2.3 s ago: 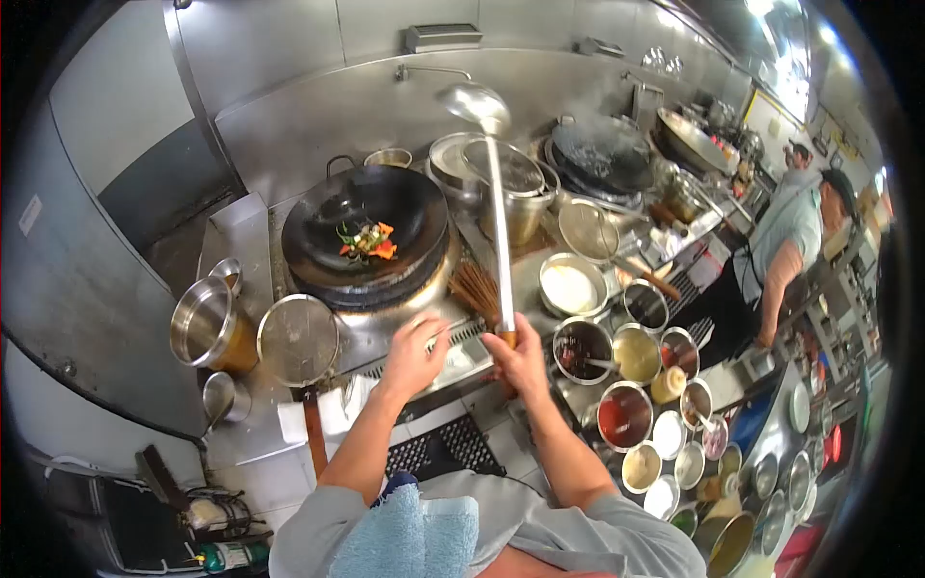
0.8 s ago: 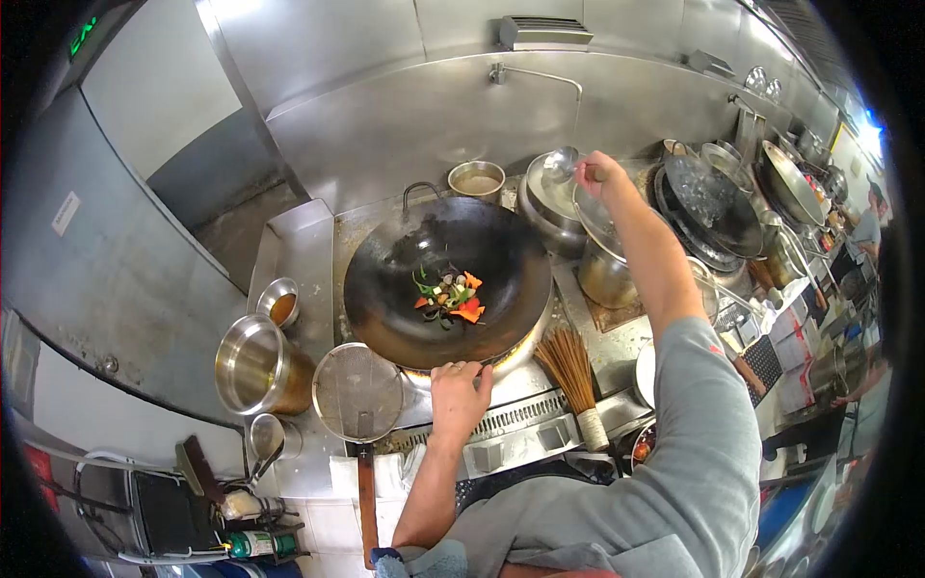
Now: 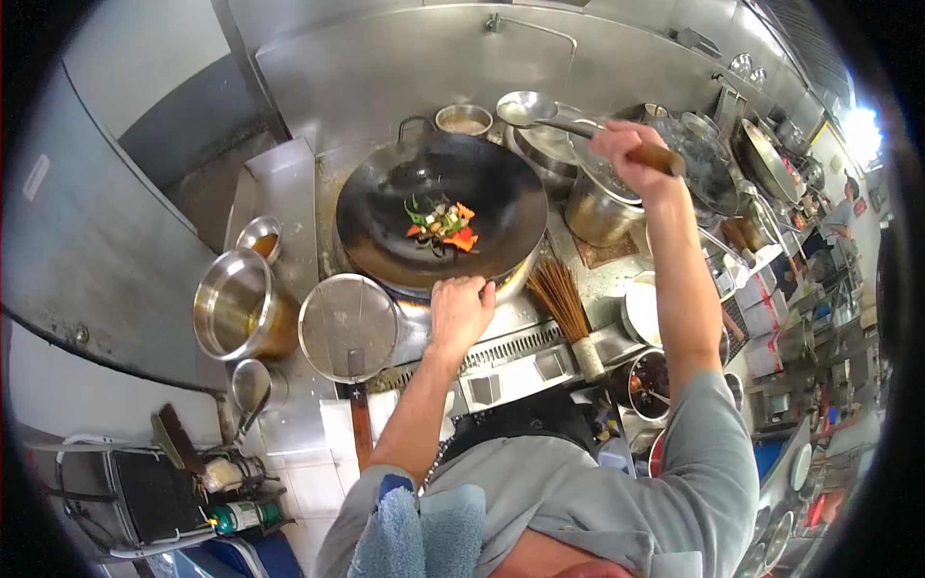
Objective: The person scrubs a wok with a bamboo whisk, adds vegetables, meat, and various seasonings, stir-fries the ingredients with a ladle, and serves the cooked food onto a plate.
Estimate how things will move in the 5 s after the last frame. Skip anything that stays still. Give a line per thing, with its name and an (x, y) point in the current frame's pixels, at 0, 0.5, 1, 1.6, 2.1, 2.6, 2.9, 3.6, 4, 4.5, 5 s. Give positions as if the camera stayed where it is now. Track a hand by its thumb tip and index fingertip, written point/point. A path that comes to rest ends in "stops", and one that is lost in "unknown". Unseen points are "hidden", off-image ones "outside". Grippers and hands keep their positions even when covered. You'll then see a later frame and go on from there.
long steel ladle with wooden handle: (575, 127) (553, 159) (565, 114) (591, 110) (587, 150) (542, 226) (548, 252) (587, 277) (624, 313) (548, 292) (646, 410)
left hand: (491, 287)/(480, 292) (491, 294)/(482, 282) (488, 386)/(485, 375) (530, 363)/(531, 351) (489, 291)/(482, 289) (484, 300)/(475, 304) (492, 319)/(481, 323) (487, 321)/(480, 299) (496, 477)/(503, 465) (496, 503)/(504, 490) (522, 474)/(528, 466)
right hand: (612, 121)/(605, 133) (594, 224)/(589, 199) (561, 114)/(564, 114) (600, 107)/(607, 112) (625, 153)/(628, 162) (579, 280)/(577, 271) (577, 302)/(575, 287) (628, 351)/(621, 332) (611, 407)/(631, 360) (549, 341)/(534, 330) (609, 476)/(605, 449)

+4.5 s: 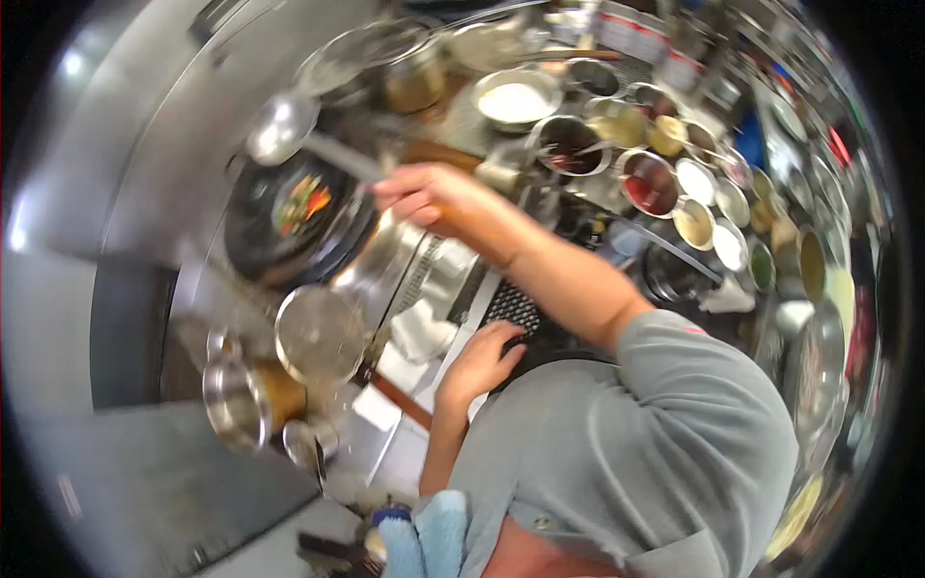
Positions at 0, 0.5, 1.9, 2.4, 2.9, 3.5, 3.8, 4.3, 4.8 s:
long steel ladle with wooden handle: (344, 156) (515, 146) (651, 83) (657, 79) (675, 73) (671, 82) (661, 85) (655, 106) (652, 138)
metal sauce spoon: (590, 149) (590, 149) (554, 182) (540, 178) (535, 174) (537, 167) (538, 171) (548, 164) (520, 162)
left hand: (522, 348)/(520, 332) (525, 307)/(525, 297) (577, 154)/(572, 157) (554, 154)/(546, 158) (552, 155)/(543, 161) (541, 150)/(536, 149) (536, 137)/(531, 141) (560, 151)/(554, 161) (524, 151)/(525, 164)
right hand: (381, 182)/(371, 188) (548, 226)/(526, 210) (682, 108)/(668, 98) (685, 97)/(673, 97) (707, 97)/(689, 89) (697, 109)/(684, 99) (685, 108)/(675, 99) (697, 148)/(677, 131) (687, 180)/(668, 161)

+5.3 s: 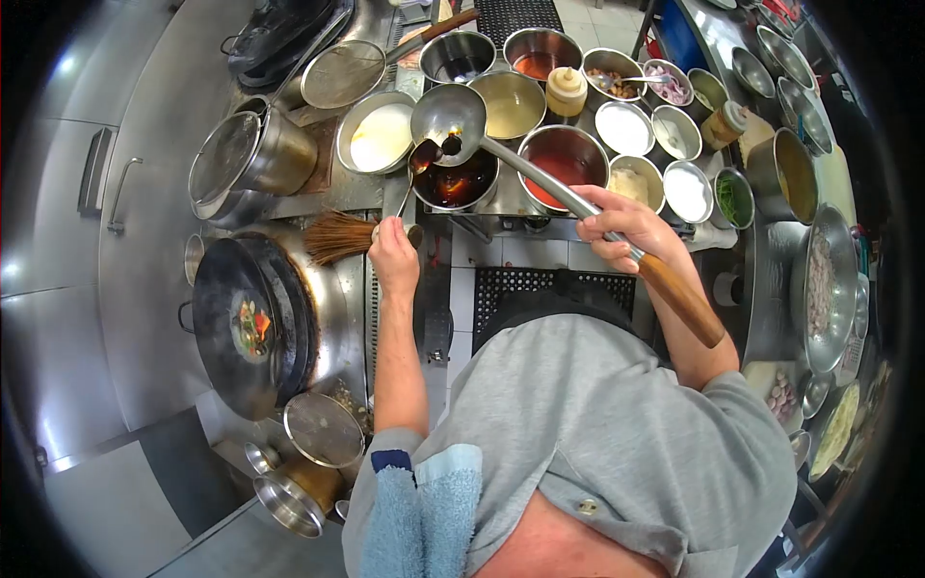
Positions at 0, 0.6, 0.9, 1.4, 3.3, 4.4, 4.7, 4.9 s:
long steel ladle with wooden handle: (538, 178) (519, 141) (296, 222) (233, 320) (304, 295) (552, 366) (572, 339) (583, 332)
metal sauce spoon: (410, 184) (446, 198) stops
left hand: (397, 220)/(398, 221) (443, 203)/(428, 201) (450, 349)/(436, 328) (338, 414)/(328, 402) (298, 342)/(317, 303) (560, 465)/(556, 453) (580, 438)/(568, 426) (588, 432)/(577, 423)
right hand: (592, 223)/(563, 196) (587, 189)/(559, 160) (378, 218)/(347, 206) (262, 322)/(249, 310) (350, 335)/(356, 319) (706, 140)/(707, 137) (715, 155)/(713, 152) (701, 144)/(696, 140)

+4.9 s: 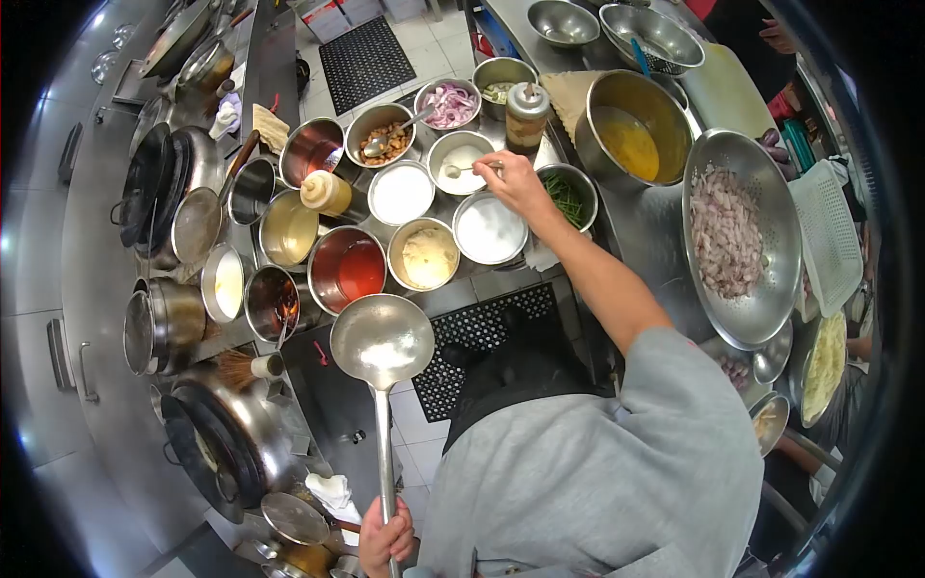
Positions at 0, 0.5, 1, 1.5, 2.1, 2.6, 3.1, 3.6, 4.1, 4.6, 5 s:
long steel ladle with wooden handle: (383, 431) (391, 429) (390, 422) (413, 399) (391, 425) (391, 413) (399, 419) (398, 411) (415, 436) (398, 434) (401, 432)
small metal seasoning spoon: (468, 169) (465, 169) (470, 168) (458, 197) (410, 201) (419, 207) (410, 200) (418, 212) (438, 252) (435, 254) (431, 262)
left hand: (401, 515)/(399, 506) (409, 516)/(409, 504) (407, 506)/(410, 495) (418, 470)/(424, 461) (411, 502)/(415, 493) (408, 489)/(412, 479) (413, 495)/(418, 486) (416, 487)/(419, 478) (430, 505)/(433, 497) (413, 499)/(416, 491) unknown
right hand: (481, 167)/(478, 163) (481, 157)/(479, 162) (503, 143)/(493, 153) (503, 171)/(494, 173) (432, 178)/(428, 182) (466, 170)/(456, 176) (432, 179)/(429, 185) (461, 176)/(451, 181) (456, 229)/(455, 228) (445, 242)/(448, 240) (451, 235)/(452, 236)

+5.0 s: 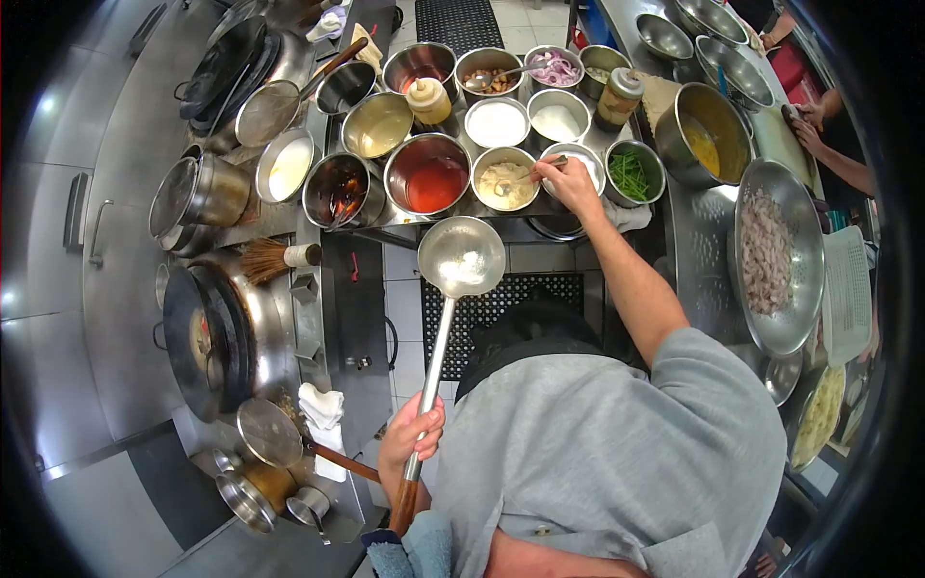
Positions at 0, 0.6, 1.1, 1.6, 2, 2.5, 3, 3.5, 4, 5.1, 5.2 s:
long steel ladle with wooden handle: (443, 336) (452, 332) (456, 331) (439, 341) (436, 336) (444, 332) (422, 345) (193, 430) (192, 405) stops
small metal seasoning spoon: (522, 178) (523, 170) (524, 186) (514, 173) (515, 175) (521, 173) (529, 142) hidden hidden hidden hidden
squeeze bottle with yellow cap: (429, 103) (429, 103) (429, 103) (429, 103) (429, 103) (429, 103) (429, 103) (432, 93) (372, 61) (165, 312) (164, 313)
right hand: (541, 165)/(538, 169) (533, 163)/(531, 168) (562, 161)/(553, 170) (529, 156)/(528, 164) (529, 160)/(526, 164) (553, 149)/(544, 157) (524, 146)/(531, 134) (428, 117)/(441, 81) (364, 79)/(371, 31) (174, 327)/(166, 324) (174, 327)/(165, 324)

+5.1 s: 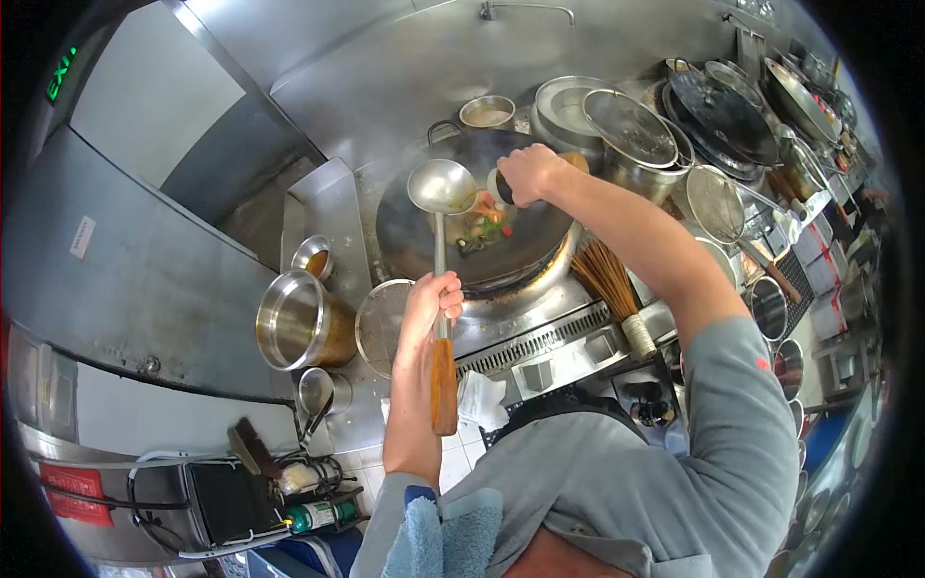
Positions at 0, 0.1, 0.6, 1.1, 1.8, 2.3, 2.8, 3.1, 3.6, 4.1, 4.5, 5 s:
long steel ladle with wooden handle: (439, 257) (443, 257) (443, 258) (444, 259) (417, 241) (445, 243) (474, 283) (463, 276) (440, 271) (451, 283) stops
squeeze bottle with yellow cap: (535, 175) (534, 174) (558, 174) (568, 174) (790, 389) (780, 405) (776, 413) stops
squeeze bottle with grey cap: (777, 517) (777, 517) (777, 517) (777, 517) (777, 517) (777, 517) (779, 517) (797, 514) (777, 283) (546, 198) (550, 192) (558, 206)
left hand: (452, 275)/(448, 284) (455, 279)/(449, 289) (454, 275)/(450, 285) (454, 274)/(451, 287) (418, 277)/(403, 253) (451, 285)/(443, 291) (469, 291)/(459, 305) (446, 283)/(438, 298) (439, 296)/(428, 311) (460, 315)/(464, 311) (462, 312)/(466, 311) (455, 312)/(457, 315)
right hand: (526, 198)/(518, 177) (528, 201)/(517, 177) (552, 198)/(540, 172) (560, 199)/(548, 166) (789, 390)/(810, 361) (774, 410)/(794, 410) (773, 515)/(784, 531) (800, 510)/(807, 517) (765, 295)/(798, 245) (543, 204)/(519, 185) (551, 210)/(522, 173) (558, 219)/(533, 195)

